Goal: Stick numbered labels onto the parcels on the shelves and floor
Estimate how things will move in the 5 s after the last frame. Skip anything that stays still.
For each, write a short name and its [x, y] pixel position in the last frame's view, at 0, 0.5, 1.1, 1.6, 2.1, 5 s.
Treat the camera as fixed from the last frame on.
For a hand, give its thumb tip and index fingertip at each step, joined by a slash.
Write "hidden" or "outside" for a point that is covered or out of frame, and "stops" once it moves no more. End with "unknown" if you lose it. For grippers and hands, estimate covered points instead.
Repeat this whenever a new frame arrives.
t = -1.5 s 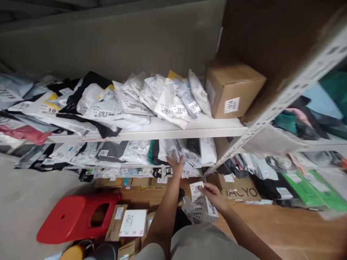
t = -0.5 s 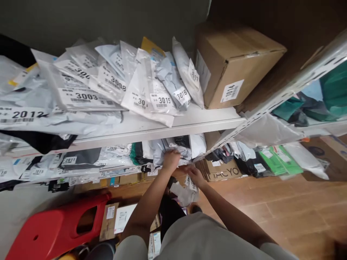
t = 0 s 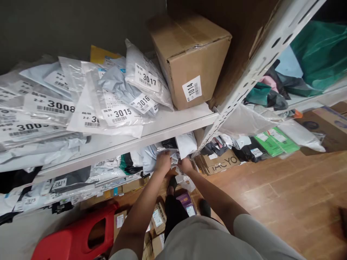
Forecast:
strip of numbered labels: [178, 166] [177, 165] [202, 180] [228, 182] hidden [279, 211]
left hand: [172, 157]/[171, 154] [174, 161]/[176, 162] [178, 184]/[174, 181] [217, 195]/[213, 189] [219, 188]/[213, 181] [282, 204]/[255, 176]
right hand: [176, 162]/[178, 162] [176, 163]/[175, 153] [201, 160]/[198, 160] [242, 164]/[239, 164] unknown

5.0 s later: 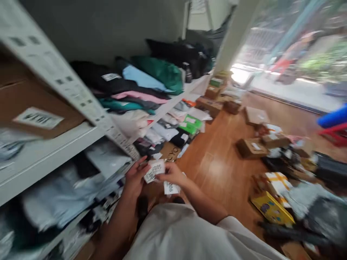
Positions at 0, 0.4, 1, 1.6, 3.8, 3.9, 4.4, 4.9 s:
strip of numbered labels: [157, 172] [144, 171] [132, 178] [121, 173] [162, 142] [163, 142] [186, 130] [201, 173]
right hand: [154, 178]/[152, 173] [141, 158]/[142, 158] [137, 183]/[141, 173] [159, 164]/[160, 163] [187, 142]/[185, 126] [177, 158]/[171, 134] [194, 118]/[194, 125] [227, 191]/[224, 186]

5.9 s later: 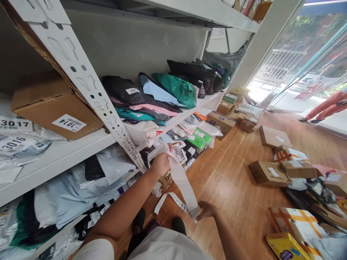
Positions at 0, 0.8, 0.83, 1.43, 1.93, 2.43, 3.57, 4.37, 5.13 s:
strip of numbered labels: [176, 170] [156, 170] [154, 170] [158, 179] [163, 169] [150, 168] [91, 249] outside outside
left hand: [174, 155]/[171, 152] [159, 162]/[159, 168] [158, 162]/[158, 169] [160, 153]/[169, 153] [154, 149]/[166, 152] [150, 168]/[148, 177] [92, 253]/[80, 237] [41, 254]/outside [28, 230]/[31, 226]
right hand: [195, 217]/[195, 205] [188, 160]/[189, 157] [188, 161]/[189, 158] [154, 170]/[161, 162] [156, 152]/[159, 150] [152, 166]/[154, 163] [94, 258]/[103, 247] [44, 257]/[54, 249] [32, 255]/[52, 251]

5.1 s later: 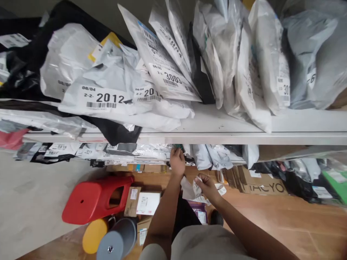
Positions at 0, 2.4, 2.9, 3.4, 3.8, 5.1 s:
strip of numbered labels: [193, 187] [176, 160] [174, 163] [174, 164] [175, 164] hidden
left hand: [180, 151]/[181, 148] [174, 151]/[174, 152] [174, 154]/[174, 155] [177, 155]/[177, 154] [177, 157]/[176, 157] [177, 152]/[174, 153]
right hand: [194, 179]/[199, 185] [177, 153]/[181, 147] [175, 157]/[176, 154] [176, 159]/[174, 159] [178, 159]/[175, 160] unknown

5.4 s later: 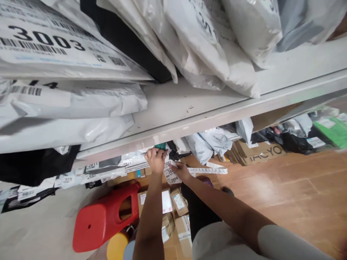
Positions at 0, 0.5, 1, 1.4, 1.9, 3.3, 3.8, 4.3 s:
strip of numbered labels: [172, 173] [171, 173] [175, 179] [188, 174] [183, 166] [186, 170] [185, 163] [184, 162]
black plastic parcel: [173, 150] [173, 150] [173, 150] [168, 144] [167, 143] [169, 143] [177, 144] [177, 144]
left hand: [167, 151]/[165, 152] [164, 155]/[156, 152] [162, 151]/[159, 152] [175, 158]/[179, 150] [179, 153]/[177, 154] [177, 151]/[177, 149] [178, 149]/[183, 148] [183, 143]/[181, 144]
right hand: [170, 165]/[170, 166] [167, 163]/[167, 165] [174, 173]/[178, 178] [189, 169]/[187, 167] [182, 155]/[183, 160] [182, 159]/[184, 165] [188, 152]/[185, 150] [184, 150]/[184, 147]

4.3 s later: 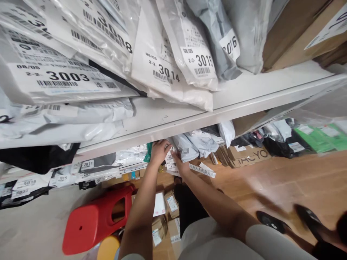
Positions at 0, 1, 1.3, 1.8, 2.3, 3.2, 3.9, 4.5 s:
strip of numbered labels: [172, 162] [187, 154] [190, 150] [191, 151] [190, 149] [197, 175] [196, 170] [194, 169]
white plastic parcel: [169, 142] [175, 144] [176, 147] [174, 149] [172, 149] [167, 145] [169, 142] [169, 142]
left hand: [171, 145]/[170, 146] [177, 153]/[179, 144] [174, 152]/[178, 145] [176, 161]/[177, 150] [177, 162]/[177, 151] [188, 150]/[187, 141] [191, 153]/[190, 153] [186, 149]/[185, 150]
right hand: [172, 151]/[173, 149] [184, 149]/[185, 153] [188, 144]/[189, 147] [187, 144]/[191, 152] [188, 144]/[190, 149] [194, 173]/[194, 174] [193, 156]/[191, 158] [190, 156]/[191, 160]

